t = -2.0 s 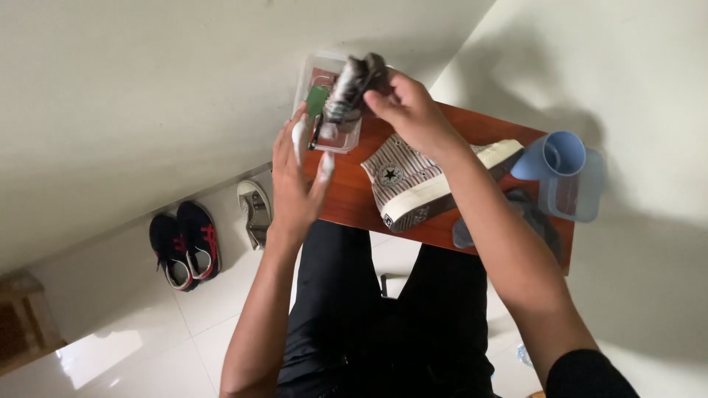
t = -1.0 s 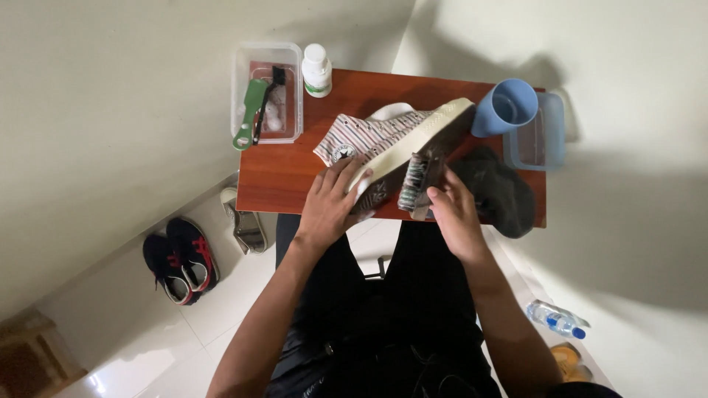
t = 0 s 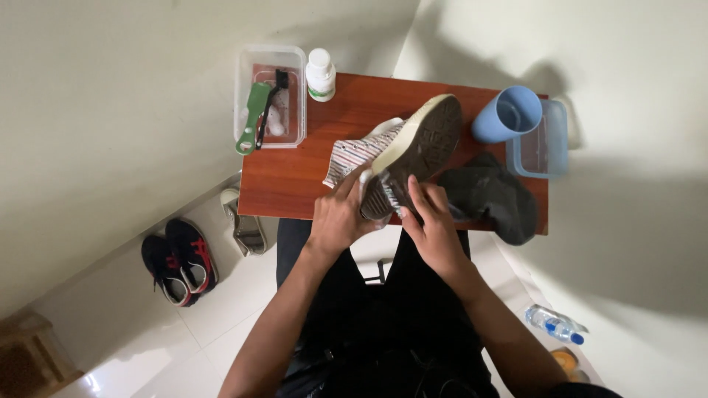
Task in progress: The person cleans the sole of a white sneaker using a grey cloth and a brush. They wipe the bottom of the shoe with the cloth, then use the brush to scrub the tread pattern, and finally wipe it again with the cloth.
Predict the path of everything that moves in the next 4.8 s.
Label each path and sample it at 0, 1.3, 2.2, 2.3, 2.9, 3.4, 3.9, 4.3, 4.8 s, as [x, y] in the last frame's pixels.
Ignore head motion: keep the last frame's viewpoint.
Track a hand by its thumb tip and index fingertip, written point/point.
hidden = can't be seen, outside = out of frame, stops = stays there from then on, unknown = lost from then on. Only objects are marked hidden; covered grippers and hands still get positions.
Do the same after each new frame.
brown scrubbing brush: [397, 195] [379, 162] [386, 178] [378, 159] [380, 164] [390, 184] [397, 192] [396, 194] [391, 189]
right hand: [405, 209]/[410, 175] [380, 178]/[383, 142] [388, 193]/[392, 155] [380, 177]/[384, 139] [380, 180]/[385, 143] [392, 196]/[395, 160] [399, 204]/[407, 166] [401, 210]/[405, 171] [396, 204]/[401, 167]

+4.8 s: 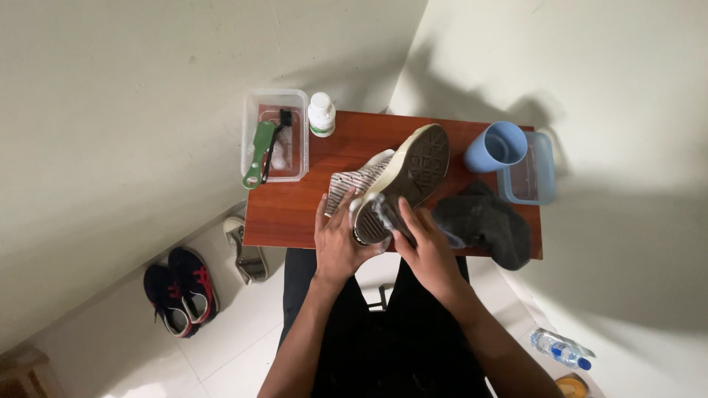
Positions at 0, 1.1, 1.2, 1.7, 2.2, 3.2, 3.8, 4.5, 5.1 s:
brown scrubbing brush: [391, 218] [385, 205] [378, 198] [382, 205] [393, 213] [401, 232] [403, 231] [400, 223] [402, 230]
right hand: [396, 232]/[399, 196] [387, 217]/[391, 184] [380, 213]/[384, 181] [385, 219]/[389, 185] [397, 223]/[403, 188] [401, 244]/[407, 212] stops

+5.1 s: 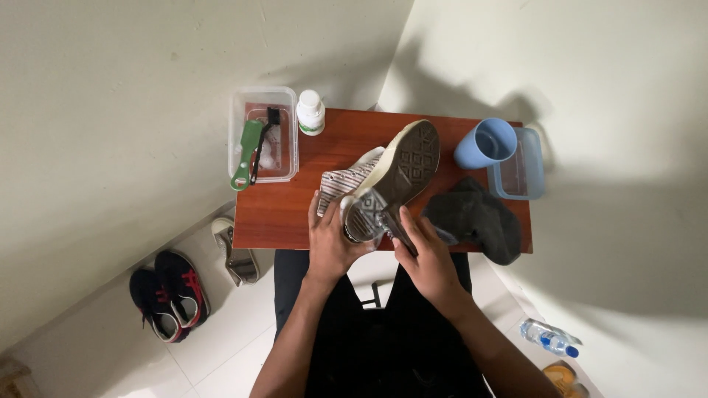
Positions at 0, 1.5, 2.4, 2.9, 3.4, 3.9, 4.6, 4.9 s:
brown scrubbing brush: [395, 229] [376, 213] [366, 186] [375, 204] [379, 190] [394, 211] [381, 209] [378, 204]
right hand: [395, 241]/[400, 207] [381, 228]/[383, 194] [368, 202]/[367, 167] [380, 213]/[381, 180] [381, 200]/[383, 167] [394, 222]/[396, 188] [388, 224]/[390, 191] [383, 216]/[383, 181]

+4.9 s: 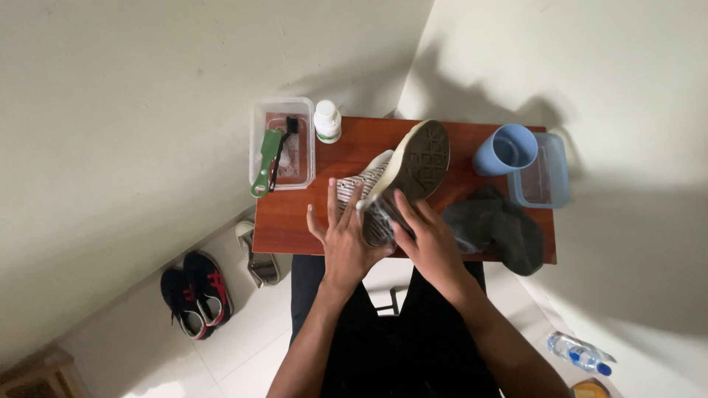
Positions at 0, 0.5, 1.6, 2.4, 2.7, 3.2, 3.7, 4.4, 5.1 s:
brown scrubbing brush: [391, 212] [385, 207] [402, 220] [414, 223] [397, 215] [410, 224] [414, 232] [434, 224] [409, 204]
left hand: [393, 236]/[369, 200] [389, 240]/[372, 200] [395, 243]/[369, 203] [392, 243]/[371, 205] [394, 241]/[372, 208] [393, 244]/[374, 210] [395, 244]/[374, 212] [397, 257]/[382, 212] [391, 250]/[364, 203]
right hand: [395, 224]/[395, 189] [389, 218]/[390, 185] [405, 228]/[408, 196] [413, 231]/[420, 198] [398, 227]/[402, 194] [411, 236]/[417, 204] [411, 245]/[421, 215] [446, 226]/[442, 210] [413, 210]/[413, 195]

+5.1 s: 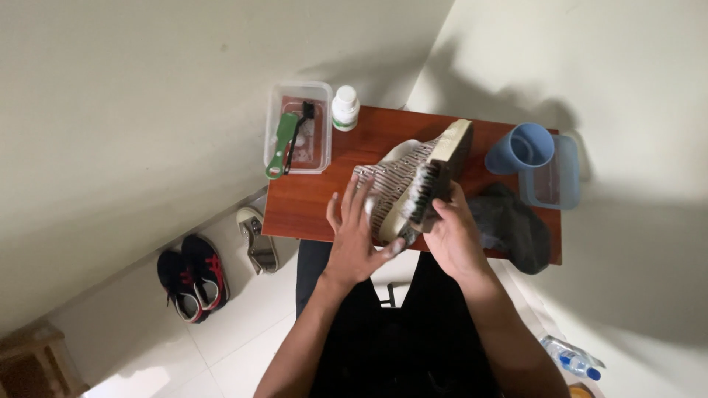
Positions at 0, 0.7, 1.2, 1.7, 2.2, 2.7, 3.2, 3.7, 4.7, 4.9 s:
brown scrubbing brush: [428, 195] [309, 127] [300, 121] [314, 140] stops
grey cloth: [510, 227] [510, 227] [510, 227] [510, 227] [501, 227] [489, 236] [473, 235] [453, 223] [442, 214] [426, 217]
left hand: [408, 239]/[382, 191] [295, 165]/[283, 147] [285, 158]/[280, 146] [354, 177]/[352, 157] [488, 239]/[495, 216] [489, 265]/[487, 232] [415, 260]/[403, 223] [408, 246]/[404, 212] [398, 252]/[376, 204] [391, 240]/[369, 210]
right hand: [433, 199]/[434, 185] [297, 141]/[318, 146] [304, 141]/[309, 142] [382, 170]/[390, 159] [534, 237]/[553, 230] [529, 257]/[526, 258] [482, 244]/[491, 237] [427, 230]/[426, 211] [397, 241]/[414, 190] [382, 253]/[386, 230]

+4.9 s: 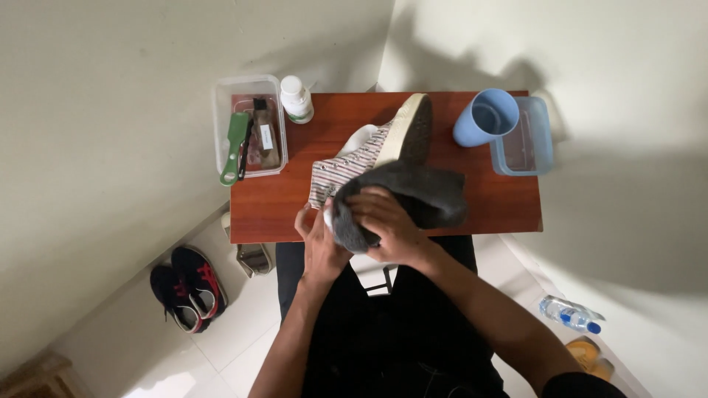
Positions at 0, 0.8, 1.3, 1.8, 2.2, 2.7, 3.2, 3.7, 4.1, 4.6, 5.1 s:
grey cloth: [396, 199] [396, 212] [416, 221] [397, 240] [386, 229] [380, 207] [385, 220] [450, 207] [478, 205] [489, 194] [496, 197]
left hand: [361, 229]/[330, 202] [375, 234]/[348, 199] [373, 232]/[346, 196] [366, 229]/[343, 200] [369, 238]/[345, 201] [373, 234]/[346, 198] [373, 230]/[354, 198] [376, 233]/[363, 196] [402, 235]/[390, 193] [468, 229]/[473, 200] [451, 234]/[457, 203]
right hand: [346, 245]/[348, 221] [371, 226]/[388, 197] [425, 215]/[446, 194] [382, 243]/[385, 244] [371, 235]/[379, 234] [367, 212]/[384, 213] [372, 233]/[389, 237] [438, 227]/[446, 219] [471, 223]/[477, 205] [461, 209]/[472, 184] [446, 235]/[454, 195]

